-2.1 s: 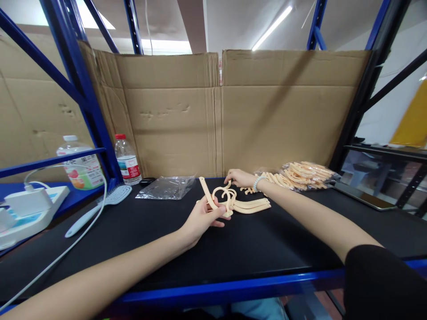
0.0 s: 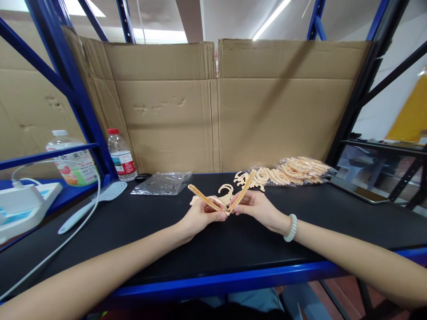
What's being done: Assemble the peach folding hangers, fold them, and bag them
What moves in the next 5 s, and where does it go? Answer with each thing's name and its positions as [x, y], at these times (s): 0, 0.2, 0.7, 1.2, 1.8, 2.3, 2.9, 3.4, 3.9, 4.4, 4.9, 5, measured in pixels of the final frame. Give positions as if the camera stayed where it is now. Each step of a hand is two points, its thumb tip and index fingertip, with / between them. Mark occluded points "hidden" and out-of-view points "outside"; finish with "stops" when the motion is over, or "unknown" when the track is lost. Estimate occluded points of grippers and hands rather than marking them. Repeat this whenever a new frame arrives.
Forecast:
peach folding hanger: [225, 211] [226, 214] [226, 215] [226, 216] [225, 216] [224, 210] [229, 193] [229, 196] [228, 205] [230, 204] [227, 201] [226, 199]
peach hanger arm piece: [242, 193] [241, 193] [243, 195] [242, 199] [240, 200] [237, 193] [250, 190] [246, 199] [246, 211] [248, 209] [240, 206] [239, 203]
left hand: [230, 217]/[226, 212] [231, 219]/[227, 214] [231, 221]/[226, 216] [229, 222]/[225, 215] [228, 222]/[223, 216] [228, 217]/[223, 212] [213, 193]/[209, 191] [198, 192]/[197, 187] [202, 210]/[198, 206] [207, 212]/[212, 203] [220, 216]/[220, 198] [220, 213]/[219, 196]
right hand: [232, 211]/[231, 203] [232, 212]/[231, 205] [232, 216]/[231, 210] [232, 220]/[231, 212] [230, 220]/[229, 214] [226, 220]/[227, 210] [244, 194]/[247, 192] [259, 202]/[259, 199] [261, 210]/[261, 207] [260, 208]/[254, 199] [242, 210]/[240, 193] [241, 206]/[239, 191]

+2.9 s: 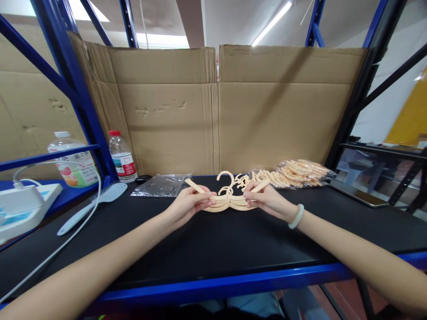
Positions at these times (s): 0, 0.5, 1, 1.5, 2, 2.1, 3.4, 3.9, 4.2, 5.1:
peach folding hanger: [229, 196] [229, 199] [228, 208] [229, 207] [227, 204] [226, 202] stops
peach hanger arm piece: [250, 193] [246, 202] [246, 213] [248, 212] [240, 209] [239, 206] [243, 204] stops
peach folding hanger: [230, 204] [230, 204] [230, 204] [231, 203] [229, 199] [227, 197] stops
peach folding hanger: [230, 200] [230, 200] [230, 200] [231, 198] [229, 196] [228, 194] stops
left hand: [213, 195]/[209, 193] [198, 195]/[198, 189] [202, 213]/[198, 209] [207, 214]/[212, 205] [220, 218]/[220, 200] [220, 215]/[219, 198] [214, 211]/[220, 210] [213, 208]/[216, 207] stops
right hand: [244, 196]/[247, 195] [259, 205]/[259, 201] [261, 212]/[261, 210] [260, 211]/[254, 202] [242, 212]/[240, 196] [241, 209]/[239, 193] [237, 221]/[231, 221] [239, 222]/[231, 223] [255, 186]/[253, 189] [260, 191]/[267, 194]

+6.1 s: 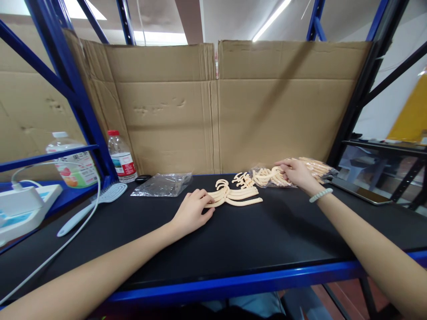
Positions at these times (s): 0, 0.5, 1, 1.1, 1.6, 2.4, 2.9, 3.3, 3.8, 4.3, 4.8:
peach folding hanger: [225, 200] [225, 200] [224, 194] [224, 192] [222, 190] [218, 188] [219, 188] [219, 189] [221, 191] [218, 187] [211, 179]
peach hanger arm piece: [244, 204] [243, 203] [242, 202] [242, 200] [240, 199] [238, 197] [238, 197] [238, 197] [239, 197] [237, 196] [233, 184]
small peach hanger end hook: [278, 169] [266, 186] [273, 170] [271, 173] [271, 180] [264, 179] [262, 183] [262, 183] [262, 184] [262, 181] [262, 173]
left hand: [212, 208]/[214, 205] [211, 207]/[213, 208] [211, 201]/[210, 202] [211, 200]/[210, 201] [210, 198]/[210, 198] [209, 198]/[210, 197] [210, 198]/[211, 199] [210, 198]/[211, 199] [210, 199]/[212, 200] [210, 199]/[212, 198] [206, 192]/[208, 188]
right hand: [280, 167]/[273, 168] [268, 188]/[267, 183] [260, 178]/[259, 186] [258, 182]/[255, 188] [256, 191]/[257, 189] [256, 189]/[259, 189] [255, 192]/[258, 192] [256, 192]/[259, 191] [256, 195]/[260, 191] [254, 192]/[257, 190] [262, 175]/[259, 173]

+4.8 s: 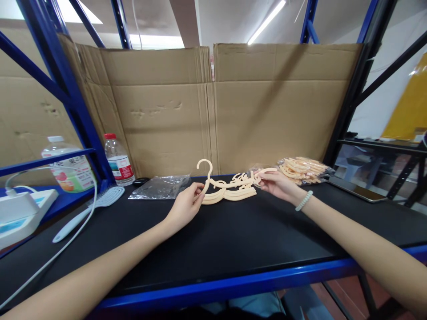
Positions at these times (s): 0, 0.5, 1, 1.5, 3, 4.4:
peach folding hanger: [209, 180] [221, 205] [224, 210] [225, 206] [225, 210] [225, 210]
peach hanger arm piece: [231, 185] [242, 213] [245, 216] stops
peach folding hanger: [223, 196] [223, 196] [224, 195] [223, 191] [222, 189] [215, 185]
small peach hanger end hook: [260, 173] [272, 204] [279, 210] stops
small peach hanger end hook: hidden hidden hidden hidden [245, 177] [256, 173]
left hand: [204, 194]/[206, 190] [209, 211]/[207, 214] [216, 213]/[215, 208] [214, 208]/[215, 203] [201, 195]/[204, 194] [198, 195]/[203, 193]
right hand: [259, 176]/[257, 174] [278, 201]/[278, 201] [264, 194]/[256, 195] [251, 197]/[239, 196] [246, 181]/[244, 183] [253, 185]/[258, 183]

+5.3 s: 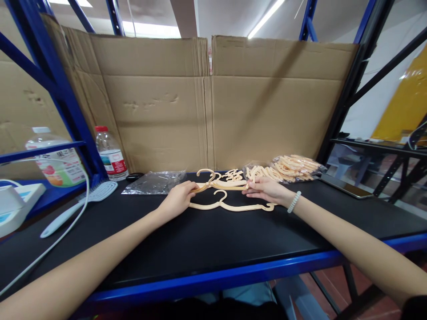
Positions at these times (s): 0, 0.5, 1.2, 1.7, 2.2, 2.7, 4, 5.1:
peach folding hanger: [211, 184] [214, 187] [212, 181] [211, 179] [216, 200] [220, 204] [218, 198] [219, 197]
small peach hanger end hook: [253, 178] [253, 178] [256, 179] [259, 169] [266, 190] [270, 203] hidden [264, 194]
left hand: [192, 194]/[198, 193] [193, 195]/[199, 195] [196, 195]/[201, 196] [196, 194]/[199, 192] [193, 205]/[192, 208] [194, 212]/[195, 213] [195, 205]/[193, 206] [195, 195]/[197, 193]
right hand: [246, 184]/[248, 186] [245, 186]/[250, 187] [245, 183]/[251, 182] [248, 179]/[250, 174] [271, 192]/[266, 189] [274, 207]/[274, 203] [250, 205]/[249, 199] [247, 186]/[246, 187]

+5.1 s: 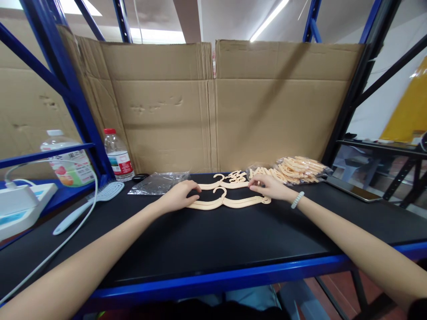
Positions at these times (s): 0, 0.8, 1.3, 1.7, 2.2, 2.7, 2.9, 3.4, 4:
peach folding hanger: [221, 183] [221, 184] [221, 183] [217, 171] [218, 178] [214, 181] [214, 184] stops
small peach hanger end hook: hidden [241, 176] [240, 173] [255, 160] [259, 176] [264, 169] [263, 177] [262, 181] [261, 182]
left hand: [199, 196]/[201, 194] [198, 191]/[201, 189] [198, 188]/[200, 190] [194, 181]/[197, 183] [195, 193]/[198, 193] [192, 194]/[198, 195] stops
right hand: [251, 188]/[250, 189] [242, 177]/[238, 179] [239, 172]/[240, 175] [259, 160]/[258, 159] [261, 173]/[257, 176] [257, 182]/[263, 178] [256, 184]/[257, 181] [253, 188]/[256, 189] [254, 189]/[258, 189]

